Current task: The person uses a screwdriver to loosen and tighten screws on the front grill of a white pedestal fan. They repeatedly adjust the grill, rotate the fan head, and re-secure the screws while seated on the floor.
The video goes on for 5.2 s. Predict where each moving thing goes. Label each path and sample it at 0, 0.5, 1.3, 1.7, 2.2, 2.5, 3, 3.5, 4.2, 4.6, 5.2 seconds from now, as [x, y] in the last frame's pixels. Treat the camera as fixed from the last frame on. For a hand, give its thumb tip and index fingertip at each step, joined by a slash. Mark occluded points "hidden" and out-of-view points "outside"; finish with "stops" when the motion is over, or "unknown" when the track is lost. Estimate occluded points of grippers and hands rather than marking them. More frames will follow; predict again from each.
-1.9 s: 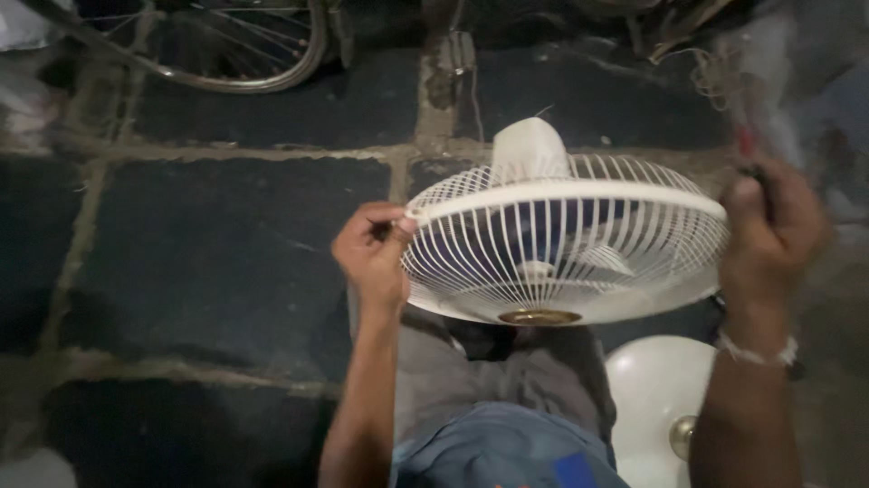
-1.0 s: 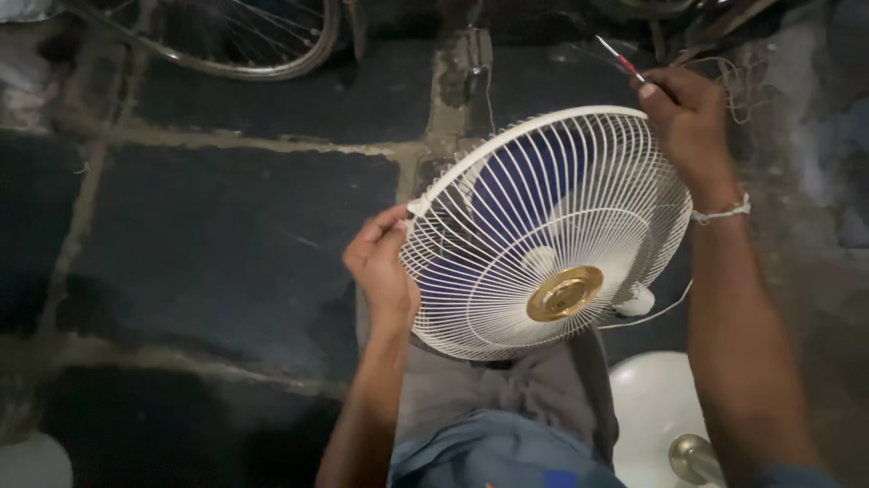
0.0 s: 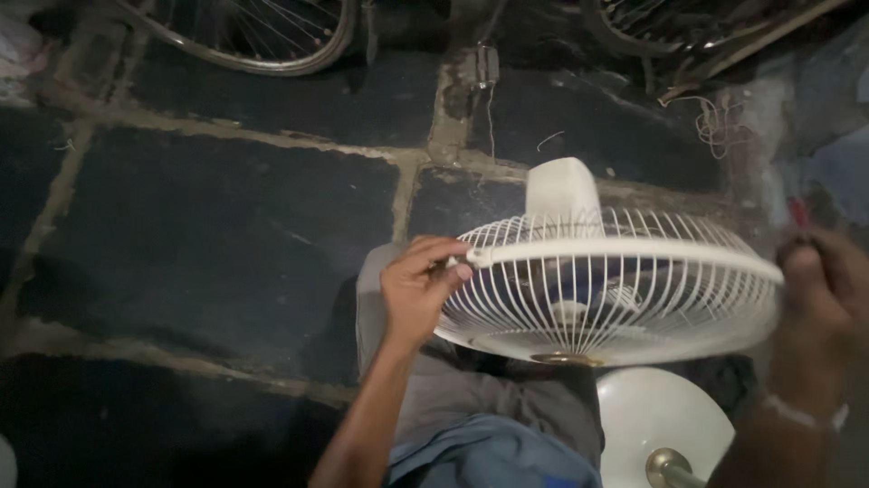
white fan with blue blades: [597, 278] [615, 304] [622, 294] [619, 295] [613, 283] [607, 272] [590, 265] [585, 266] [578, 260] stops
red and green screwdriver: [800, 214] [815, 305] [561, 321] [540, 315] [536, 311] [533, 302] [526, 295] [518, 295] [521, 288] [520, 282] [519, 278]
left hand: [469, 268]/[465, 246] [487, 305]/[484, 281] [482, 310]/[479, 286] [484, 312]/[484, 289] [485, 311]/[481, 288] [483, 302]/[478, 282] [484, 294]/[477, 280] [479, 293]/[473, 278] [481, 292]/[474, 277] [480, 287]/[473, 274] [478, 284]/[475, 271]
right hand: [796, 257]/[794, 248] [790, 336]/[783, 331] [607, 369]/[615, 330] [581, 358]/[582, 321] [571, 350]/[571, 314] [564, 341]/[560, 301] [571, 320]/[557, 286] [578, 308]/[556, 281] [575, 306]/[548, 271] [573, 300]/[550, 269] [559, 284]/[545, 259]

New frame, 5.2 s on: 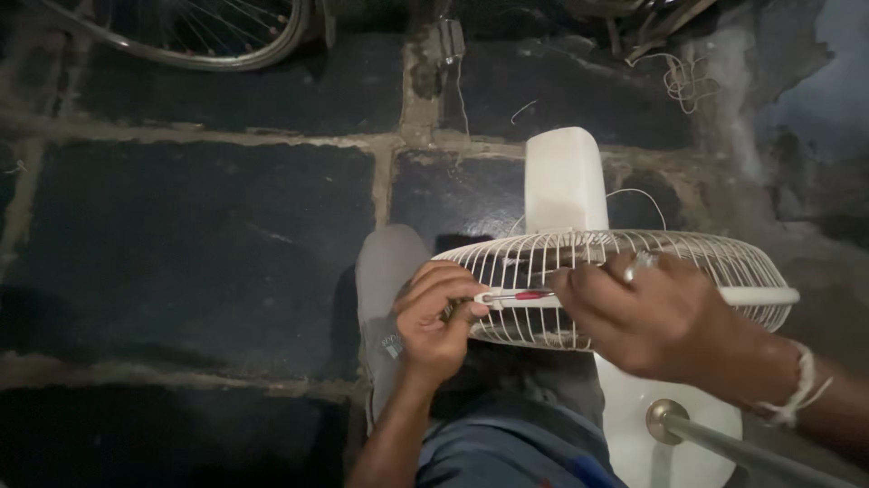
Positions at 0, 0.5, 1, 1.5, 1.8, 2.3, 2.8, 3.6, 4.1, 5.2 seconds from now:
white fan with blue blades: [591, 258] [598, 260] [592, 248] [586, 247] [586, 246] [576, 244] [569, 237] [580, 236] [563, 240] [559, 240]
right hand: [578, 297]/[561, 272] [554, 313]/[540, 303] [579, 320]/[567, 279] [556, 328]/[556, 288] [578, 305]/[558, 283] [589, 316]/[569, 280] [559, 295]/[545, 272] [558, 322]/[560, 259] [561, 306]/[538, 278] [574, 308]/[574, 290]

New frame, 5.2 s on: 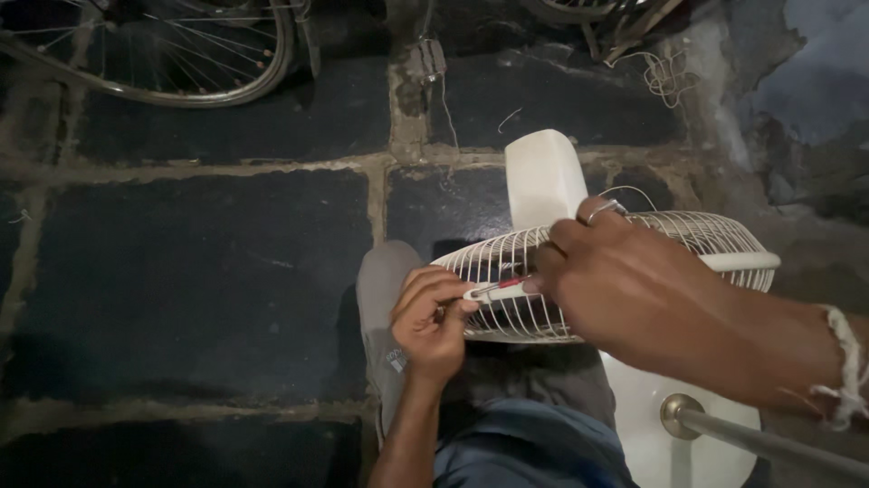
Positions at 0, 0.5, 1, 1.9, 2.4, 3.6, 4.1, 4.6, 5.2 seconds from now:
white fan with blue blades: [540, 239] [561, 234] [552, 235] [544, 236] [548, 236] [585, 242] [542, 247] stops
red and green screwdriver: [513, 282] [495, 288] [510, 283] [514, 281] [508, 284] [509, 290] [519, 277] [522, 282] [515, 277]
right hand: [561, 302]/[560, 285] [535, 292]/[517, 283] [557, 295]/[542, 279] [548, 290]/[570, 292] [562, 291]/[544, 268] [550, 298]/[539, 286] [544, 287]/[561, 262] [536, 292]/[561, 273] [565, 269]/[555, 267]

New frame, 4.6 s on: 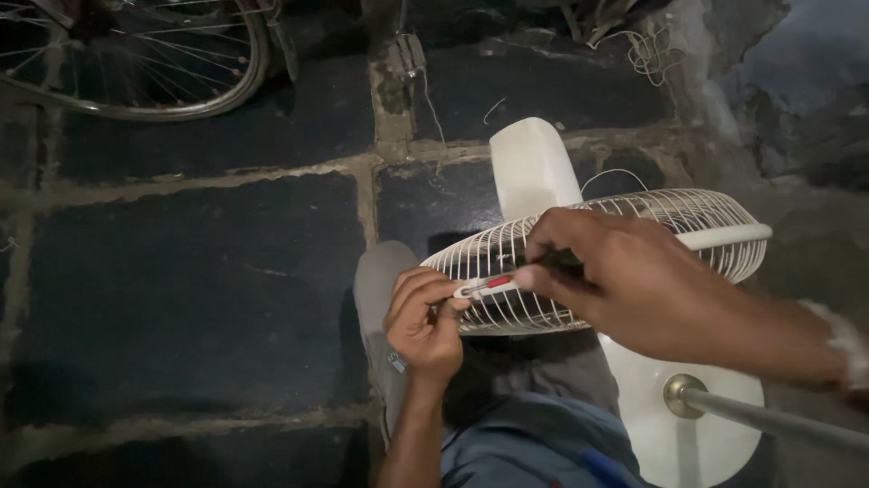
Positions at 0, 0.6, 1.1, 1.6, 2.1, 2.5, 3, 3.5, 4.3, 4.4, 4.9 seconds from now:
white fan with blue blades: [527, 241] [524, 237] [528, 236] [526, 230] [513, 233] [522, 232] [518, 229] [532, 230] [597, 205] [612, 209] [612, 215]
right hand: [520, 289]/[544, 267] [549, 262]/[538, 262] [544, 281]/[559, 259] [544, 271]/[527, 255] [537, 293]/[524, 261] [540, 276]/[522, 253] [548, 270]/[519, 263] [576, 294]/[540, 266] [529, 292]/[518, 274] [543, 277]/[506, 258] [531, 286]/[525, 267]

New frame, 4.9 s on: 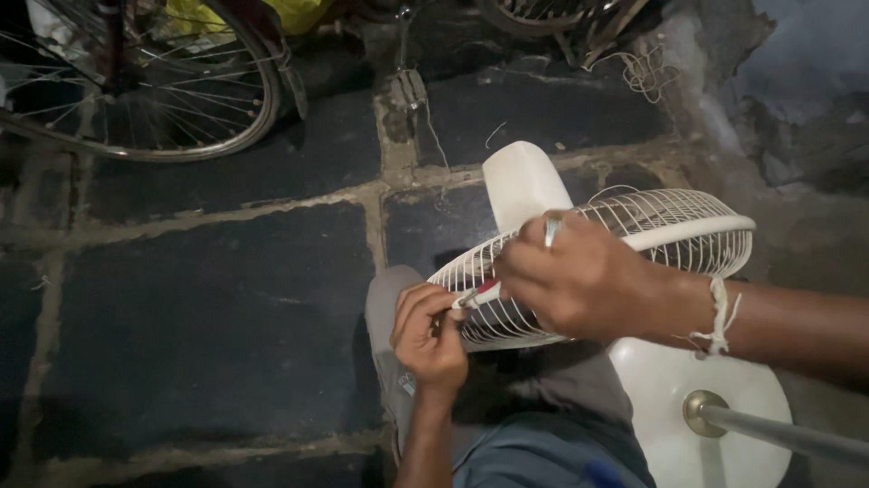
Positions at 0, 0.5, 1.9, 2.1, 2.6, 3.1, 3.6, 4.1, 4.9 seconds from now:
white fan with blue blades: [597, 224] [612, 214] [573, 251] [562, 247] [526, 232] [495, 218] [484, 222] [484, 227] [482, 230]
red and green screwdriver: [486, 286] [491, 281] [550, 136] [524, 127] [463, 113] [414, 113] [401, 128] [404, 134] [519, 165]
left hand: [458, 304]/[455, 295] [456, 300]/[453, 291] [439, 284]/[428, 265] [427, 272]/[418, 253] [398, 252]/[391, 235] [371, 239]/[366, 227] [363, 236]/[363, 226] [369, 239]/[365, 223] [370, 239]/[362, 218]
right hand: [517, 292]/[510, 275] [519, 283]/[518, 271] [571, 140]/[574, 140] [541, 124]/[544, 126] [478, 108]/[481, 105] [427, 111]/[430, 110] [412, 121]/[412, 123] [409, 125]/[417, 133] [581, 105]/[591, 112]

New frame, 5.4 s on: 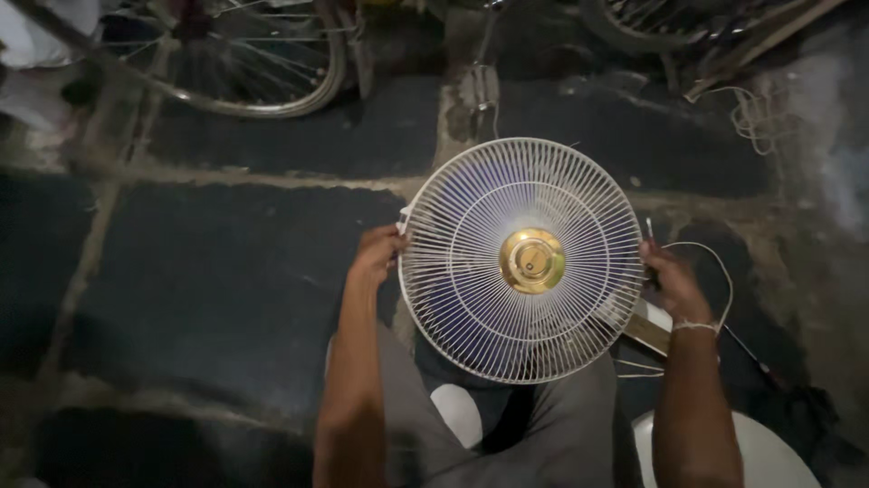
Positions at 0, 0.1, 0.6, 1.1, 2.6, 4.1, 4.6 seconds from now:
white fan with blue blades: [521, 260] [522, 259] [523, 260] [519, 264] [516, 275] stops
red and green screwdriver: [650, 244] [654, 245] [656, 246] [653, 249] [643, 233] [578, 155] [562, 152]
left hand: [408, 240]/[410, 234] [408, 243]/[411, 233] [409, 236]/[411, 236] [415, 213]/[418, 217] [451, 187]/[448, 186] [456, 173]/[453, 177] [465, 178]/[456, 179]
right hand: [643, 244]/[634, 251] [641, 242]/[632, 250] [643, 244]/[634, 251] [642, 248]/[634, 253] [632, 234]/[626, 243] [563, 173]/[565, 166] [555, 174]/[556, 169]

